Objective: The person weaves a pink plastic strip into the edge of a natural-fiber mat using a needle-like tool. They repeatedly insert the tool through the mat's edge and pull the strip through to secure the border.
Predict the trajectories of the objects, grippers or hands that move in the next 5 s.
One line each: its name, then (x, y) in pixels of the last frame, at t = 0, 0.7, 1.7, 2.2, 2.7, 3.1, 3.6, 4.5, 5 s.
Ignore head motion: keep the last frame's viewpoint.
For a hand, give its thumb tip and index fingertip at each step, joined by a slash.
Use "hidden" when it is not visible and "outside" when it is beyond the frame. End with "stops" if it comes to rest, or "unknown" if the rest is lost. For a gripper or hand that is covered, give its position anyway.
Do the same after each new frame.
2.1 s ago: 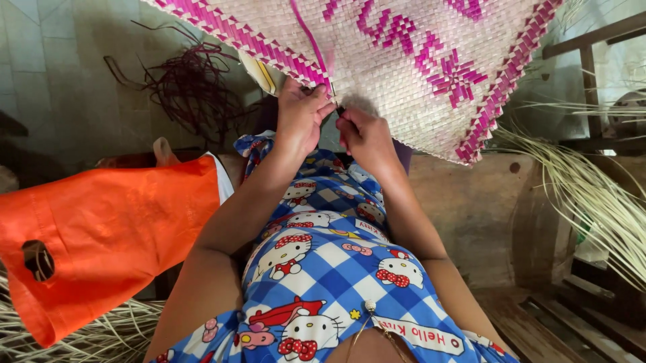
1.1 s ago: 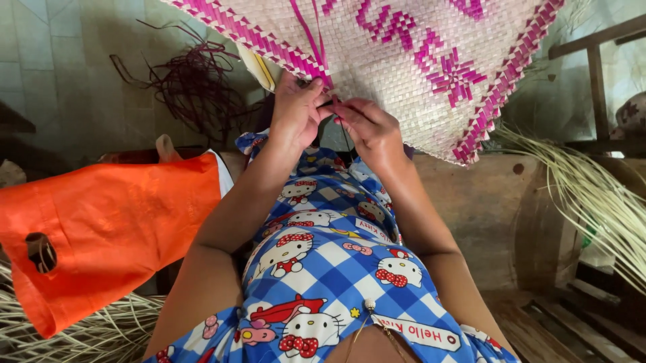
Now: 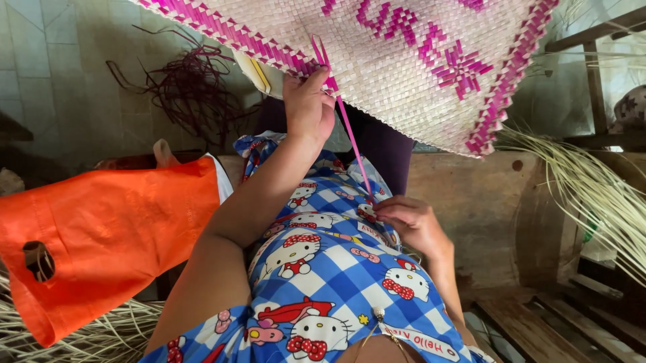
pink weaving strip: (352, 141) (351, 123) (350, 113) (350, 114) (334, 84) (340, 102) (345, 126) (344, 130) (344, 132)
thin metal weaving needle: hidden hidden (361, 21) (372, 39) (381, 55) (380, 47) (399, 83) hidden hidden
left hand: (326, 68)/(307, 66) (332, 71)/(319, 72) (328, 66)/(325, 69) (324, 65)/(327, 69) (330, 69)/(321, 68) (332, 61)/(315, 62) (324, 68)/(312, 70) (332, 77)/(318, 81) (332, 80)/(315, 101)
right hand: (378, 219)/(375, 216) (377, 51)/(368, 55) (344, 47)/(330, 56) (339, 47)/(341, 54) (340, 118)/(350, 114) (350, 126)/(349, 130) (365, 166)/(358, 172) (337, 60)/(333, 65) (326, 62)/(329, 67)

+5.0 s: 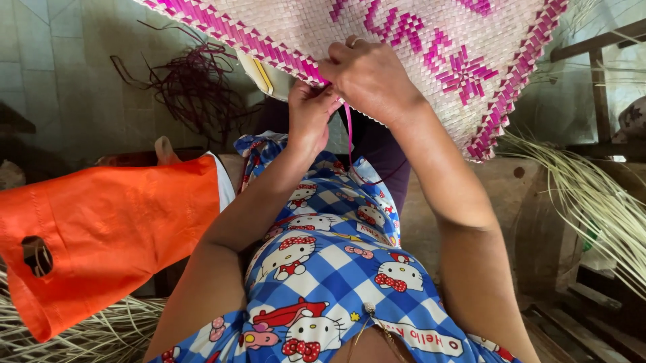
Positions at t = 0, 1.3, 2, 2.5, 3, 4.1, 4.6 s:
woven straw mat with pink lettering and border: (376, 42) (373, 42) (371, 39) (369, 40) (367, 36) (359, 34) (358, 31)
thin metal weaving needle: hidden (416, 120) (418, 119) (423, 120) (429, 118) (425, 117) hidden
left hand: (340, 87)/(322, 108) (333, 81)/(323, 77) (337, 72)/(319, 77) (329, 71)/(332, 68) (330, 66)/(329, 72) (340, 70)/(335, 73) (345, 72)/(339, 67)
right hand: (335, 70)/(337, 76) (351, 124)/(340, 125) (351, 127)/(351, 137) (357, 127)/(351, 139) (357, 120)/(351, 136) (359, 138)/(359, 130) (366, 78)/(364, 68)

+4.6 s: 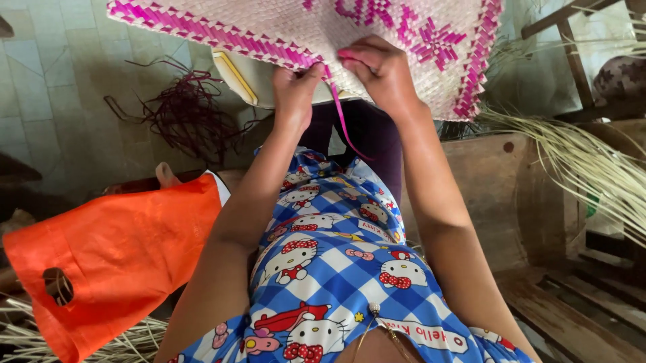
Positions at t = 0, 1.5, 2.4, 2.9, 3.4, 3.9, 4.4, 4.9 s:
pink weaving strip: (344, 131) (341, 120) (335, 141) (338, 143) (336, 138) (338, 138) (345, 93) (348, 102)
left hand: (323, 66)/(316, 61) (320, 58)/(318, 53) (321, 57)/(322, 57) (320, 53)/(314, 46) (318, 54)/(318, 52) (318, 57)/(314, 50) (320, 63)/(305, 58) (318, 62)/(315, 58)
right hand: (343, 62)/(340, 52) (339, 79)/(339, 82) (342, 83)/(340, 84) (340, 82)/(344, 78) (340, 84)/(341, 81) (341, 88)/(343, 88) (335, 88)/(337, 84) (338, 88)/(337, 80)

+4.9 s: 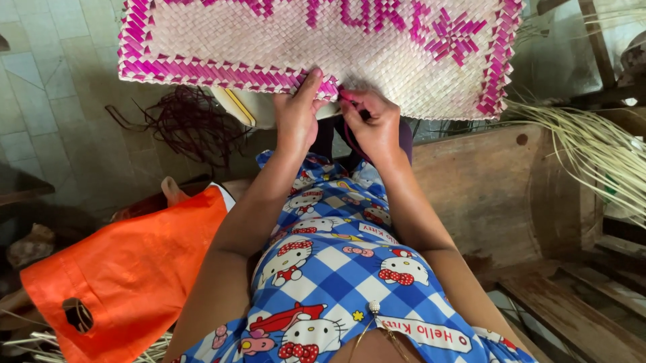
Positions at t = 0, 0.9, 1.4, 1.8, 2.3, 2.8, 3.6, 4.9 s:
woven straw mat with pink lettering and border: (325, 42) (325, 36) (318, 38) (324, 36) (328, 37) (330, 41) (328, 39) (340, 51)
pink weaving strip: (355, 113) (348, 91) (353, 132) (360, 144) (334, 104) (335, 108) (337, 107) (382, 152)
left hand: (318, 73)/(314, 68) (324, 74)/(311, 69) (328, 79)/(315, 70) (323, 78)/(312, 78) (317, 76)/(299, 79) (319, 78)/(300, 79) (315, 72)/(305, 84) (336, 93)/(326, 91)
right hand: (343, 100)/(341, 92) (345, 91)/(347, 88) (341, 87)/(343, 83) (366, 91)/(361, 94) (342, 115)/(343, 112) (344, 122)/(345, 123) (341, 119)/(342, 122) (460, 97)/(450, 95)

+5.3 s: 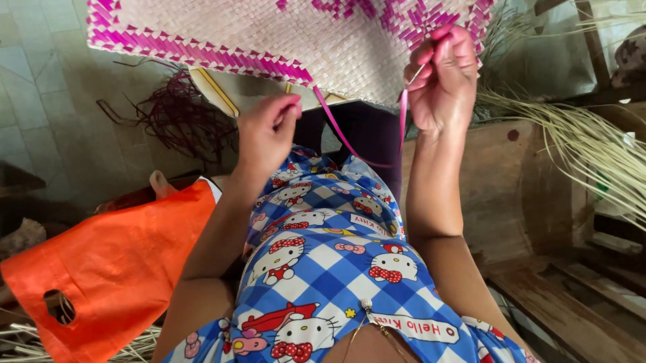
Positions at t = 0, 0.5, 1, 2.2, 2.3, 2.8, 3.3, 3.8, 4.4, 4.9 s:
woven straw mat with pink lettering and border: (303, 28) (303, 28) (303, 28) (310, 27) (309, 22) (309, 12) (308, 13) (306, 11) (306, 18) (302, 22)
pink weaving strip: (355, 154) (365, 168) (382, 137) (330, 133) (317, 128) (329, 116) (325, 112) (319, 93) (332, 125) (332, 135)
thin metal weaving needle: (416, 75) (398, 87) (387, 111) (332, 82) (328, 80) (332, 77) (326, 80) (332, 137) (337, 93) (334, 92)
left hand: (298, 110)/(303, 102) (366, 123)/(377, 111) (382, 139)/(386, 127) (300, 72)/(290, 74) (297, 57)/(294, 62) (305, 51)/(305, 56) (303, 50)/(300, 54) (301, 51)/(297, 52) (298, 52)/(298, 53) (297, 51)/(301, 58)
right hand: (441, 41)/(436, 41) (427, 58)/(431, 58) (384, 109)/(388, 105) (334, 111)/(333, 108) (329, 112)/(327, 109) (327, 104)/(326, 107) (326, 105)/(326, 105) (328, 112)/(327, 112) (341, 110)/(340, 109) (347, 113)/(342, 114)

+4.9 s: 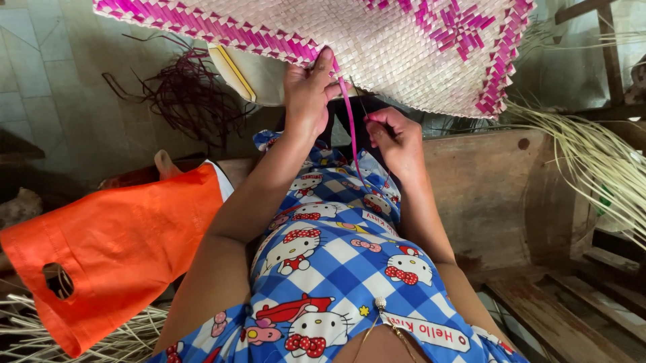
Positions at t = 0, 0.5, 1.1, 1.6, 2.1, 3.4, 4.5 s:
woven straw mat with pink lettering and border: (338, 28) (336, 31) (335, 22) (337, 20) (338, 20) (339, 20) (363, 19)
pink weaving strip: (354, 143) (353, 144) (351, 131) (346, 130) (344, 130) (342, 129) (352, 122)
thin metal weaving needle: (360, 101) (358, 105) (355, 99) (353, 91) (349, 90) (351, 91) (340, 62)
left hand: (328, 56)/(331, 64) (329, 59)/(330, 63) (324, 55)/(323, 54) (327, 55)/(329, 61) (324, 55)/(316, 76) (327, 60)/(327, 67) (331, 61)/(330, 57)
right hand: (372, 123)/(366, 123) (368, 125)/(363, 128) (365, 115)/(359, 114) (359, 106)/(356, 104) (355, 104)/(353, 101) (357, 105)/(354, 107) (330, 30)/(328, 39)

